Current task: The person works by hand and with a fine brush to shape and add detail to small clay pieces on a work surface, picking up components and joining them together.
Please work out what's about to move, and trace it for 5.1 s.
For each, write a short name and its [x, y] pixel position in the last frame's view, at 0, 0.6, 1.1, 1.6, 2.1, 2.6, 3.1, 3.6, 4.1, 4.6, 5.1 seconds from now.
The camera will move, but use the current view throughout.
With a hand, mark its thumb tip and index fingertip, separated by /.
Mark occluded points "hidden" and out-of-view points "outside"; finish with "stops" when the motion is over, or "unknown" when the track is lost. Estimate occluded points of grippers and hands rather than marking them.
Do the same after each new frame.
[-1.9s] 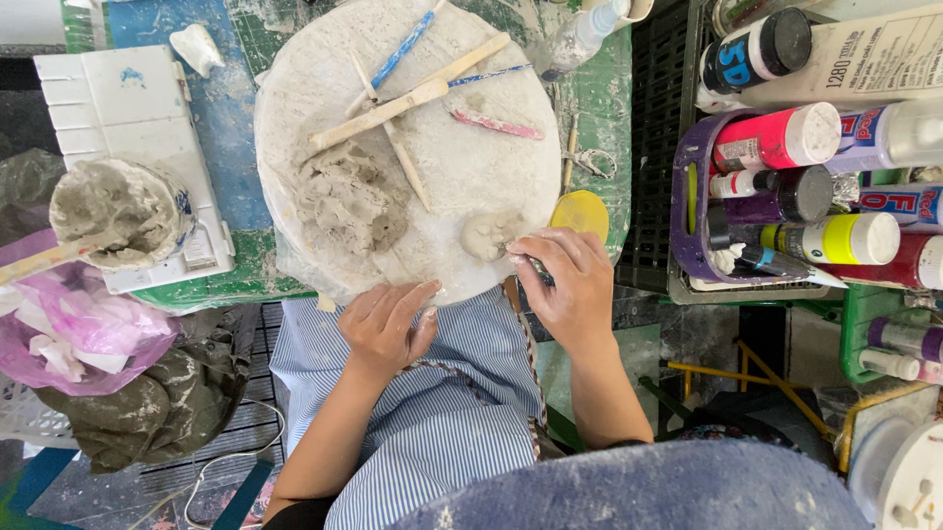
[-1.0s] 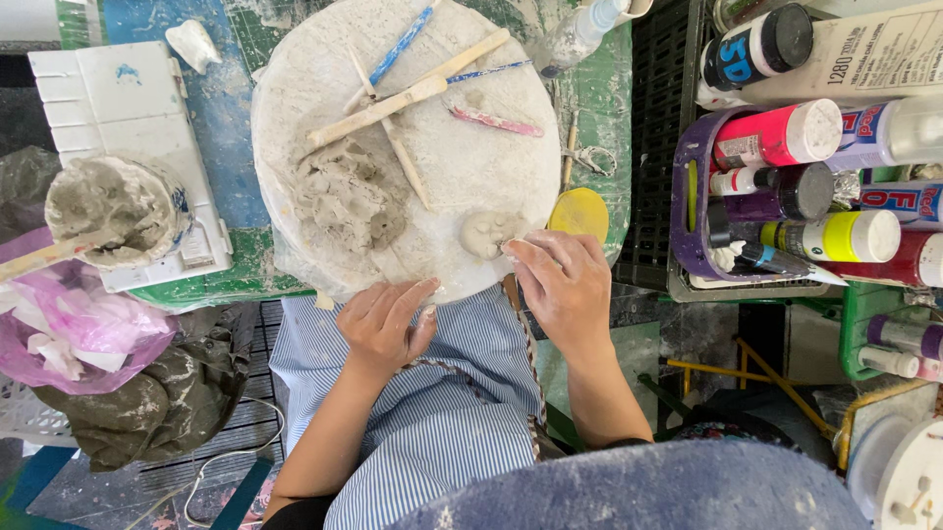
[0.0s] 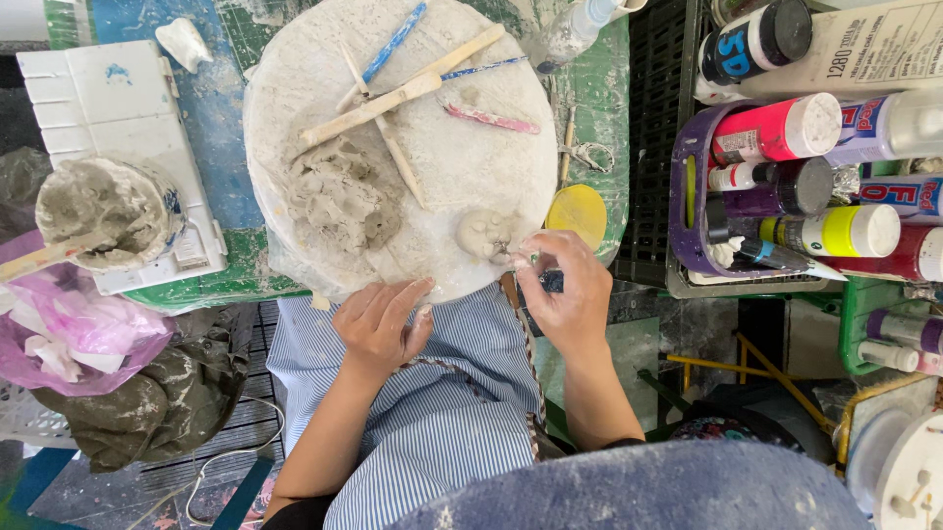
metal key ring with chain: [502, 252] [502, 255] [501, 251] [498, 249] [497, 249] [498, 250] [498, 248] [477, 267] stops
pink sculpting tool: [492, 119] [492, 119] [492, 119] [492, 119] [492, 119] [492, 119] [492, 119] [492, 119] [492, 119] [491, 143] [564, 228]
left hand: [427, 302]/[424, 279] [425, 300]/[420, 279] [425, 300]/[421, 279] [424, 300]/[422, 281] [425, 299]/[421, 279] [425, 300]/[421, 279] [424, 301]/[420, 279] [423, 301]/[419, 279] [407, 301]/[398, 295] [379, 276]/[362, 282] [396, 283]/[381, 275]
right hand: [517, 262]/[531, 243] [509, 267]/[524, 253] [514, 266]/[518, 250] [510, 264]/[505, 245] [508, 267]/[503, 248] [522, 262]/[518, 246] [510, 262]/[508, 246] [541, 245]/[546, 238] [588, 198]/[594, 191] [517, 165]/[520, 144] [581, 224]/[562, 211]

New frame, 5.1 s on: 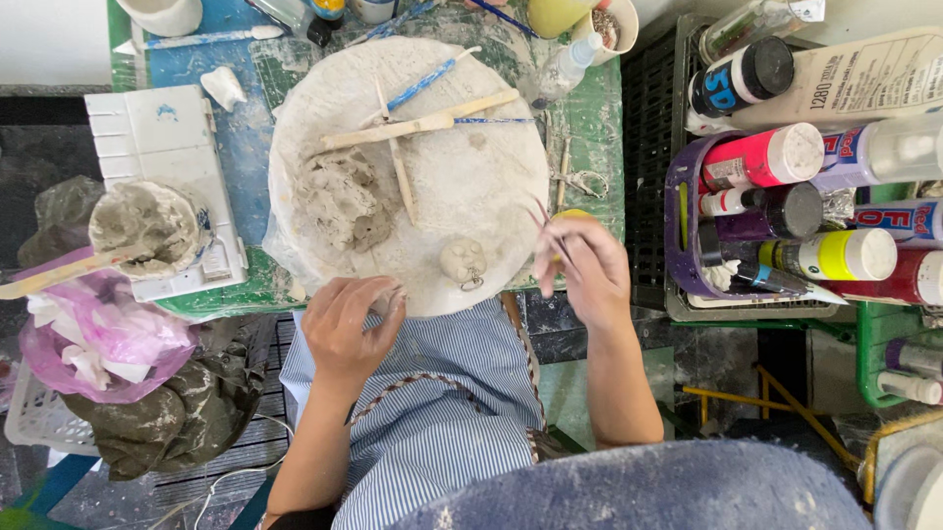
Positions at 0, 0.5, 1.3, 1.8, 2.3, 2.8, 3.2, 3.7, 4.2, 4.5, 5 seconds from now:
pink sculpting tool: [553, 238] [560, 308] [519, 288] [510, 288] [509, 286] [523, 292] [534, 294] [535, 289] [535, 285] [536, 282] [523, 287]
right hand: [571, 238]/[553, 226] [533, 309]/[536, 294] [491, 287]/[510, 271] [491, 285]/[504, 272] [494, 277]/[508, 270] [505, 299]/[510, 285] [512, 300]/[520, 288] [499, 292]/[483, 271] [510, 292]/[500, 274] [522, 287]/[520, 272] [497, 297]/[485, 273]

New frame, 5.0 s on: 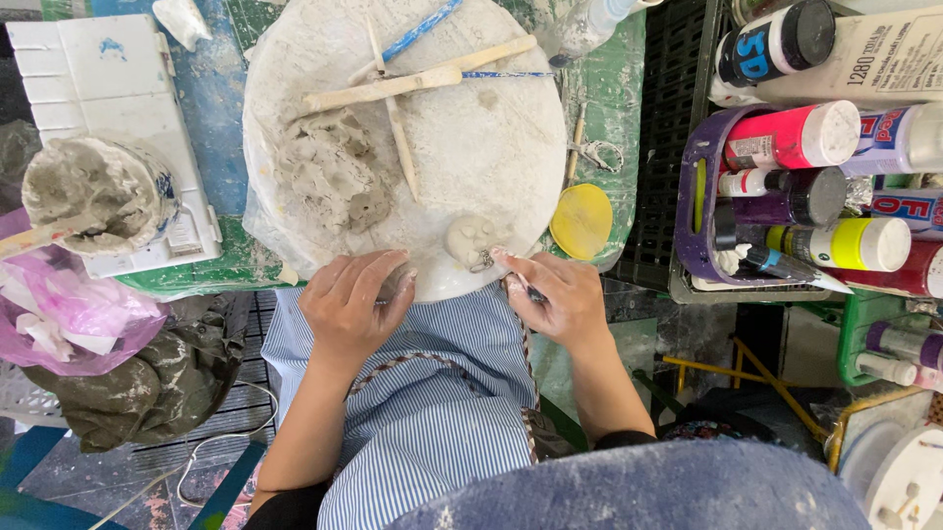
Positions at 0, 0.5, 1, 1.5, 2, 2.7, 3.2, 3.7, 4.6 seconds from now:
metal key ring with chain: [483, 261] [484, 260] [489, 262] [490, 285] [492, 279] [493, 263] [490, 265] [489, 263] [480, 264]
pink sculpting tool: [546, 269] [531, 272] [522, 263] [515, 312] [523, 309] [550, 261] [525, 272] [551, 273] [589, 233]
left hand: [406, 269]/[396, 254] [452, 289]/[430, 282] [461, 286]/[449, 280] [483, 307]/[476, 281] [488, 294]/[484, 276] [485, 295]/[481, 275] [481, 298]/[476, 277] [481, 296]/[473, 275] [487, 291]/[463, 276]
right hand: [513, 277]/[502, 251] [509, 269]/[510, 255] [496, 265]/[507, 254] [483, 306]/[493, 295] [511, 295]/[509, 282] [519, 257]/[525, 240] [509, 261]/[503, 242] [524, 257]/[522, 243] [575, 222]/[571, 198]

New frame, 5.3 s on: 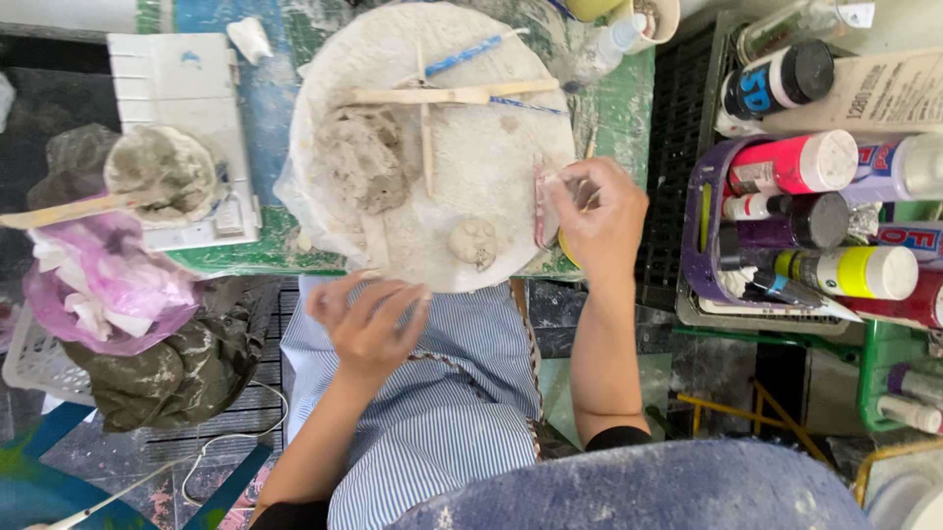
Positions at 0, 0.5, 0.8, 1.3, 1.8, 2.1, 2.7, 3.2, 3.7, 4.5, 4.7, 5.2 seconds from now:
metal key ring with chain: [483, 261] [483, 261] [483, 261] [483, 261] [460, 268] [446, 272] [443, 264] [443, 266] [445, 268] [422, 273] stops
pink sculpting tool: [539, 203] [531, 224] [523, 245] stops
fine blue paintbrush: [525, 105] [525, 105] [525, 105] [529, 111] [598, 180] [577, 267] [550, 348] [521, 350] [522, 352] [534, 338] [538, 333] [518, 332]
flat wooden stirring stick: [71, 211] [107, 189] [102, 206] [71, 221] stops
left hand: [425, 295]/[415, 292] [83, 202]/[74, 193] [70, 211]/[71, 198] [366, 308]/[349, 307] [466, 299]/[456, 279] [452, 310]/[449, 291] [430, 276]/[423, 263] [431, 277]/[424, 264] [435, 282]/[429, 267] [409, 289]/[402, 276] [410, 289]/[397, 271] [412, 296]/[401, 276]
right hand: [558, 180]/[566, 170] [347, 161]/[332, 134] [520, 79]/[518, 66] [527, 126]/[527, 98] [607, 175]/[602, 161] [571, 271]/[565, 259] [544, 355]/[541, 334] [506, 344]/[506, 328] [511, 348]/[509, 330] [517, 329]/[533, 316] [521, 321]/[533, 309] [501, 315]/[511, 306]

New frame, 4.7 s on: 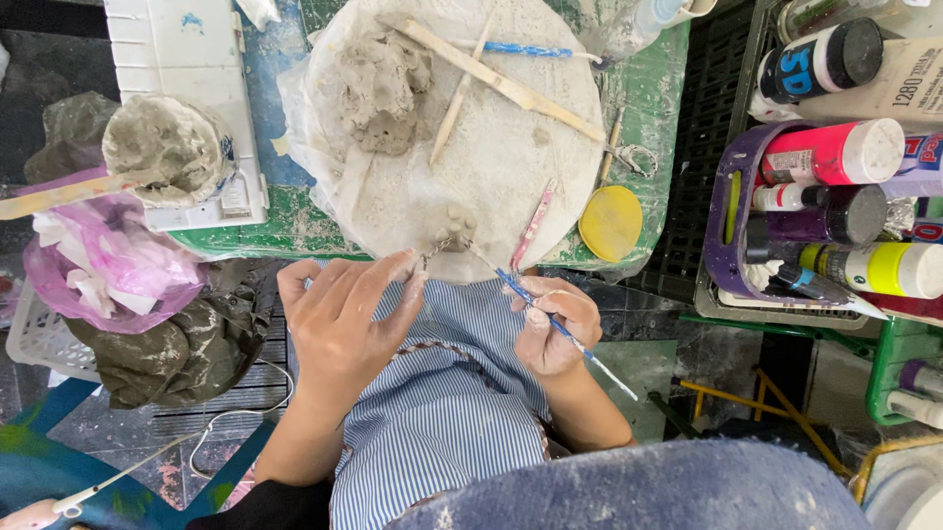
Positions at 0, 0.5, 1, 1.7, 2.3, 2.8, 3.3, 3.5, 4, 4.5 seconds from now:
metal key ring with chain: [429, 258] [430, 259] [424, 258] [418, 281] [422, 279] [420, 284] [406, 272] stops
fine blue paintbrush: [554, 322] [534, 322] [513, 338] [217, 100] [197, 84] [597, 270] [543, 295] [529, 303] [529, 307] [537, 302]
left hand: [418, 274]/[405, 255] [421, 282]/[408, 261] [422, 283]/[407, 262] [421, 299]/[404, 279] [428, 304]/[414, 282] [426, 305]/[415, 277] [403, 288]/[382, 263] stops
right hand: [535, 309]/[549, 297] [515, 303]/[526, 293] [491, 313]/[502, 302] [188, 113]/[185, 86] [165, 106]/[155, 95] [570, 257]/[575, 248] [512, 273]/[521, 267] [503, 274]/[505, 271] [503, 275]/[503, 273] [512, 272]/[510, 269]

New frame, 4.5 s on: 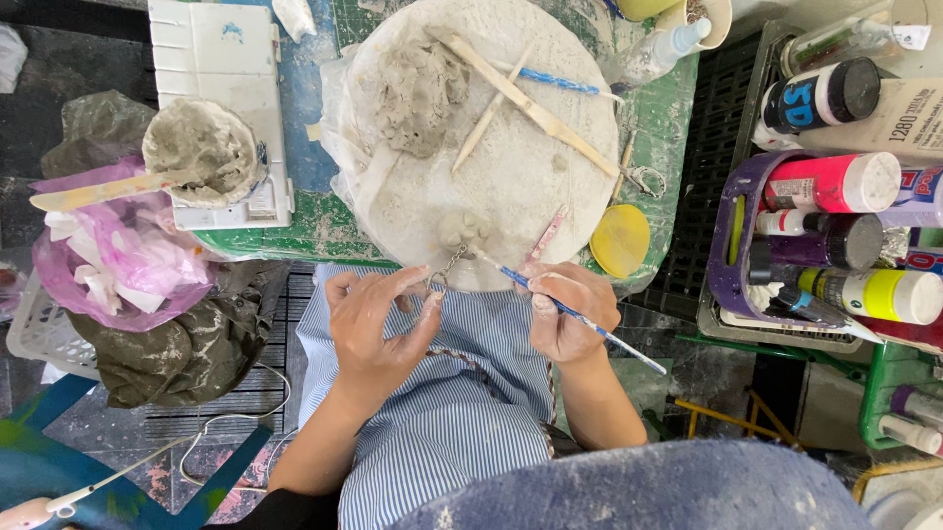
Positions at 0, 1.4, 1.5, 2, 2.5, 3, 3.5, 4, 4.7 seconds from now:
fine blue paintbrush: [567, 311] [559, 341] [560, 333] [543, 324] [591, 272] [581, 248] [553, 335] [535, 353] [574, 306]
right hand: [541, 281]/[539, 278] [540, 317]/[536, 309] [543, 317]/[539, 304] [527, 309]/[523, 299] [578, 266]/[568, 255] [573, 245]/[562, 240] [522, 317]/[528, 308] [504, 335]/[517, 321] [575, 313]/[573, 296]

